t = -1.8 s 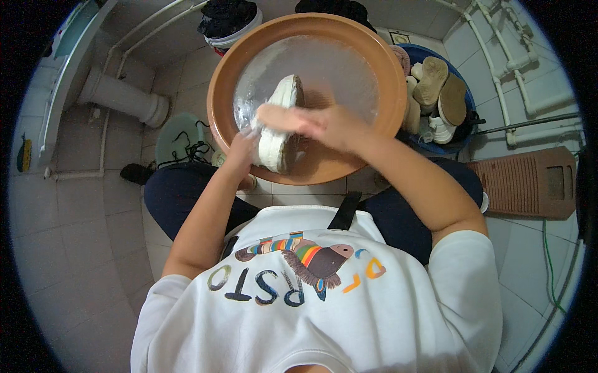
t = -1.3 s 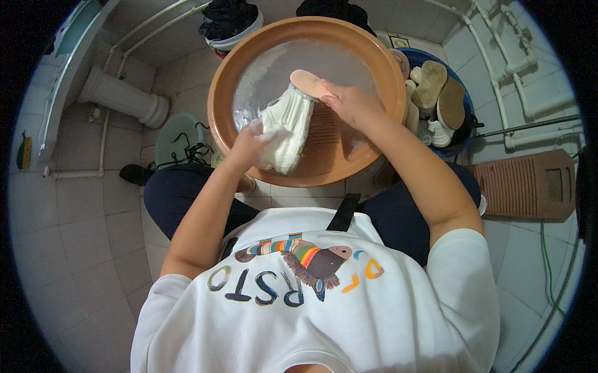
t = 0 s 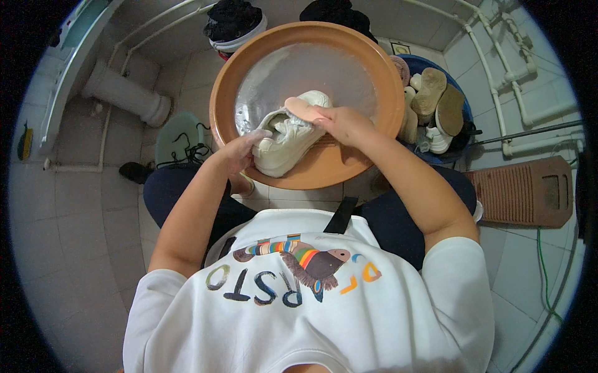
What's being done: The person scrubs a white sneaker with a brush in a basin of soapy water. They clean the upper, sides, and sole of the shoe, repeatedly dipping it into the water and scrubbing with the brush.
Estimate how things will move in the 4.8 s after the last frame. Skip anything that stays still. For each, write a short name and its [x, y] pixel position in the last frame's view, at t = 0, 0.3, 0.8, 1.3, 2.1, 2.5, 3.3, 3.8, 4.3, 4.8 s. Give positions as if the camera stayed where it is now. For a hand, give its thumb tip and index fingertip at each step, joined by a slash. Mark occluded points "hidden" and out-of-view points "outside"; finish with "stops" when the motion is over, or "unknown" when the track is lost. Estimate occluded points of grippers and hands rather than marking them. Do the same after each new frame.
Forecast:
white sneaker: [290, 135] [297, 119] [300, 126] [299, 128] [302, 127] [298, 126] [299, 124] [311, 101] [308, 107] [315, 98]
pink scrubbing brush: [306, 111] [321, 86] [290, 113] [294, 117] [324, 81] [308, 93] [335, 87] [356, 42] [326, 52] [334, 43]
left hand: [272, 132]/[272, 135] [282, 150]/[270, 117] [289, 167]/[268, 125] [290, 145]/[271, 124] [295, 143]/[278, 126] [287, 145]/[271, 126] [324, 113]/[308, 76] [317, 89]/[310, 59] [311, 87]/[299, 58] [313, 80]/[294, 50]
right hand: [323, 116]/[327, 106] [323, 101]/[329, 91] [309, 111]/[315, 110] [313, 121]/[310, 108] [332, 90]/[338, 86] [321, 101]/[330, 98] [337, 89]/[345, 94] [348, 52]/[356, 30] [323, 61]/[331, 26] [322, 50]/[333, 23]

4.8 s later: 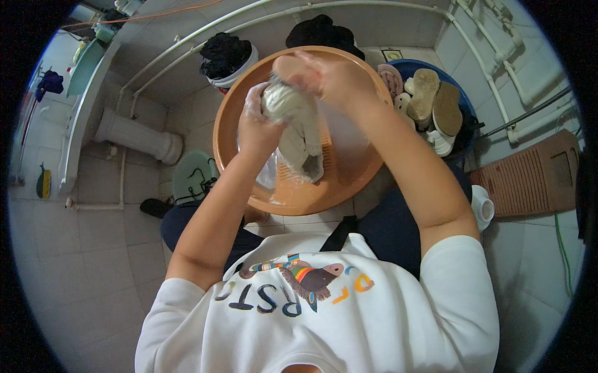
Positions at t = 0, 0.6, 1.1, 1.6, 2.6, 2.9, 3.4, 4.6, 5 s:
white sneaker: [295, 129] [284, 135] [269, 147] [261, 159] [292, 159] [293, 157] [292, 161] [292, 163] [291, 156]
pink scrubbing brush: [297, 74] [294, 90] [284, 109] [250, 130] [310, 119] [317, 112] [308, 123] [304, 122] [324, 108]
left hand: [291, 112]/[267, 87] [275, 124]/[257, 99] [255, 144]/[233, 117] [245, 160]/[222, 136] [280, 193]/[263, 160] [280, 190]/[261, 160] [281, 188]/[260, 162] [281, 186]/[263, 160] [272, 180]/[257, 159]
right hand: [284, 85]/[295, 52] [280, 92]/[284, 77] [271, 110]/[275, 98] [248, 138]/[259, 114] [299, 124]/[310, 117] [298, 118]/[310, 112] [291, 133]/[304, 123] [291, 131]/[308, 125] [313, 114]/[327, 112]

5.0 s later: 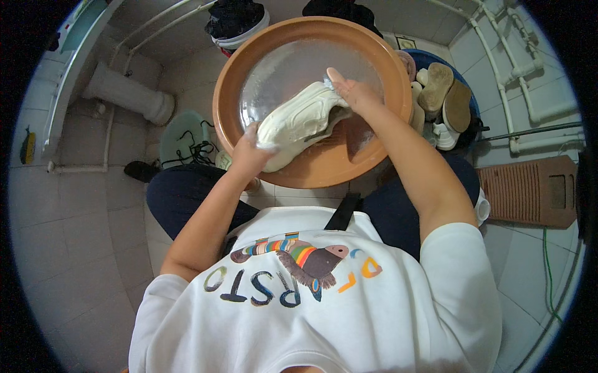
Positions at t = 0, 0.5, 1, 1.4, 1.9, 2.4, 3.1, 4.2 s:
white sneaker: [299, 124] [292, 112] [282, 100] [276, 98] [278, 105] [278, 100] [278, 116] [264, 121]
pink scrubbing brush: [337, 81] [324, 49] [319, 52] [294, 60] [274, 74] [302, 51] [292, 69] [282, 75]
left hand: [275, 147]/[261, 123] [283, 124]/[267, 96] [276, 102]/[258, 73] [267, 85]/[254, 68] [267, 65]/[267, 56] [244, 62]/[257, 54] [236, 76]/[260, 71] [241, 73]/[254, 68]
right hand: [327, 85]/[339, 86] [318, 80]/[314, 53] [306, 76]/[296, 42] [298, 83]/[292, 48] [289, 86]/[282, 46] [297, 73]/[299, 41] [289, 92]/[290, 56] [285, 105]/[278, 71]

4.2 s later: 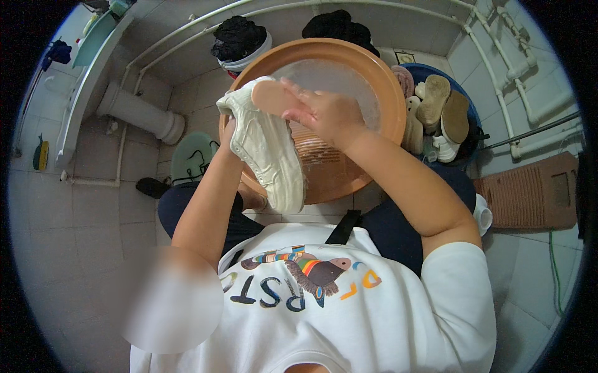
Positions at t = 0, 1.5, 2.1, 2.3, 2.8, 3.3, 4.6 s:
white sneaker: [267, 142] [279, 122] [294, 144] [303, 146] [304, 138] [295, 127] [296, 131]
pink scrubbing brush: [278, 100] [327, 92] [316, 109] [315, 107] [316, 102] [288, 129] [290, 129]
left hand: [244, 97]/[257, 91] [248, 124]/[257, 119] [266, 135]/[255, 123] [275, 137]/[273, 134] [278, 123]/[288, 128] [271, 125]/[289, 121] [270, 129]/[283, 124]
right hand: [282, 128]/[276, 96] [311, 116]/[330, 83] [321, 143]/[324, 99] [320, 138]/[324, 101] [321, 114]/[321, 91] [294, 133]/[295, 115] [293, 141]/[292, 125]

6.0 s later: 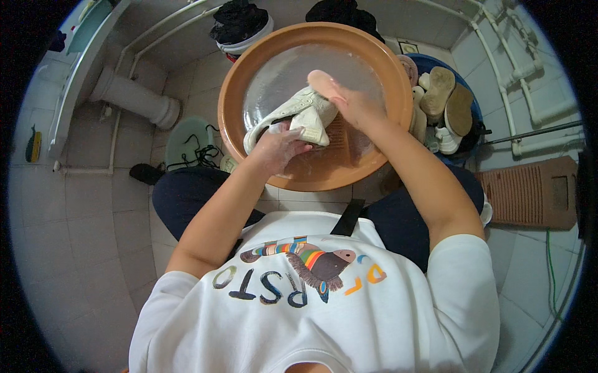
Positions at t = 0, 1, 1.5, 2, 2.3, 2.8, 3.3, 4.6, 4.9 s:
white sneaker: [294, 117] [299, 128] [311, 125] [304, 122] [305, 125] [305, 126] [308, 124] [301, 124] [296, 110]
pink scrubbing brush: [326, 87] [316, 100] [337, 85] [296, 120] [301, 112] [317, 89] [325, 87] [307, 109] [286, 124]
left hand: [296, 123]/[298, 117] [290, 140]/[273, 114] [308, 141]/[283, 118] [302, 141]/[277, 117] [302, 141]/[278, 117] [299, 141]/[277, 117] [302, 140]/[273, 111] [295, 147]/[276, 117] [278, 138]/[265, 122]
right hand: [321, 94]/[327, 93] [324, 101]/[333, 97] [329, 102]/[337, 99] [303, 120]/[319, 113] [304, 121]/[321, 108] [324, 91]/[332, 89] [322, 105]/[330, 101] [312, 105]/[322, 107] [300, 122]/[312, 112]

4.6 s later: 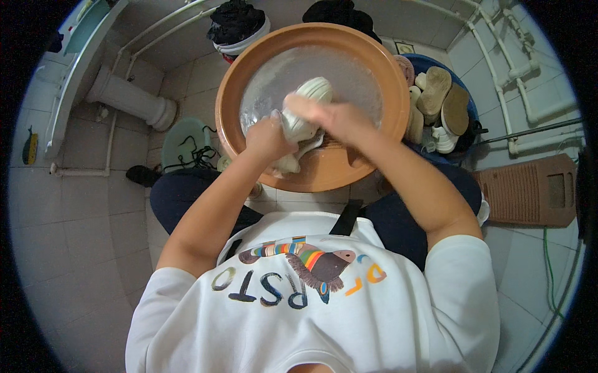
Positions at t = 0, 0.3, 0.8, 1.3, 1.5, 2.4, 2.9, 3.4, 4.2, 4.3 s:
white sneaker: [301, 124] [296, 110] [299, 121] [303, 111] [306, 113] [295, 108] [296, 101] [283, 116] [300, 118] [297, 125]
pink scrubbing brush: [307, 109] [286, 124] [333, 74] [344, 56] [336, 56] [291, 61] [314, 51] [299, 83] [277, 127] [283, 120]
left hand: [294, 147]/[276, 117] [277, 137]/[265, 122] [276, 135]/[277, 120] [286, 137]/[284, 115] [292, 117]/[287, 96] [297, 87]/[273, 63] [296, 89]/[271, 62] [272, 120]/[241, 99] [276, 158]/[257, 125] [276, 158]/[257, 125]
right hand: [313, 105]/[322, 107] [300, 122]/[312, 112] [322, 89]/[322, 83] [343, 59]/[341, 68] [343, 56]/[330, 79] [308, 86]/[307, 54] [323, 68]/[323, 39] [306, 94]/[308, 79] [290, 136]/[300, 123] [298, 125]/[307, 116]

